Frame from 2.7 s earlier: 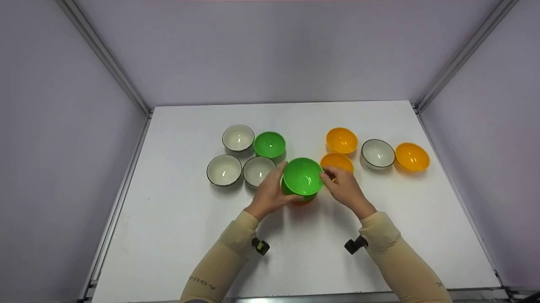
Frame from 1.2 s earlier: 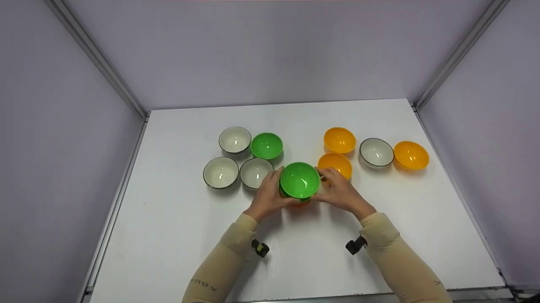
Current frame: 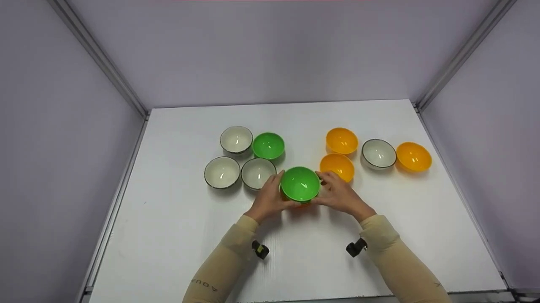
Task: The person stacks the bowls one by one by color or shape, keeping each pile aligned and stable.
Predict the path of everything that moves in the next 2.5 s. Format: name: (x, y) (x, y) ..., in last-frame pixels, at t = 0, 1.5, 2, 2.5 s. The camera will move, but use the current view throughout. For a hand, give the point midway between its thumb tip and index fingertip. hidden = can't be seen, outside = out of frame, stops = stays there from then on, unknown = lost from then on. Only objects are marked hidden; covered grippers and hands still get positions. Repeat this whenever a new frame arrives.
left hand: (290, 187) (288, 187) (264, 163) (255, 158)
right hand: (312, 186) (312, 186) (319, 190) (324, 202)

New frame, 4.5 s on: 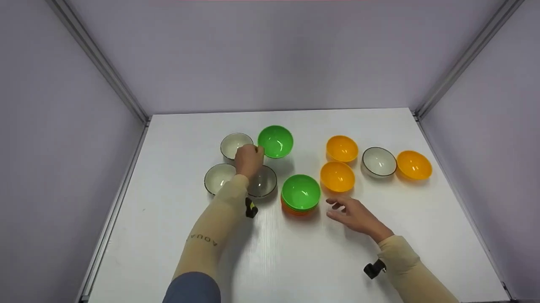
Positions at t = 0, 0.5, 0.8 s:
green plastic bowl: (275, 142) (292, 151) hidden
left hand: (257, 153) (268, 158) unknown
right hand: (326, 207) (329, 188) unknown

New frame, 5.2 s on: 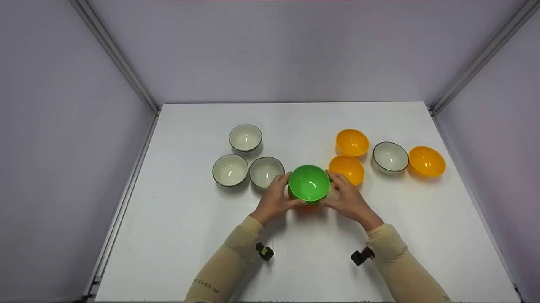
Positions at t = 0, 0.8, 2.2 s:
left hand: (297, 187) (297, 187) (286, 199)
right hand: (320, 186) (323, 184) (360, 175)

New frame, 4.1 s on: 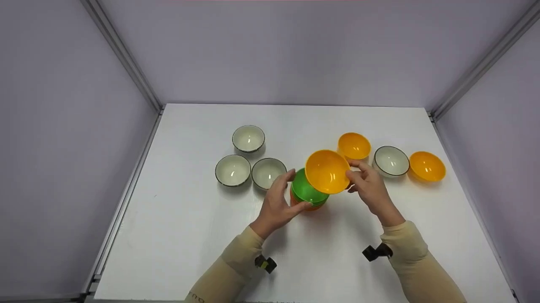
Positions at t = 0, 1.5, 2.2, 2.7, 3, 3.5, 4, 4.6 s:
orange plastic bowl: (327, 172) (314, 180) stops
left hand: (301, 187) (303, 184) (302, 185) (301, 186) (301, 186) (301, 186) (300, 186) (290, 193)
right hand: (344, 167) (323, 184) (322, 185) (321, 185) (322, 185) (322, 185) (322, 185) (346, 169)

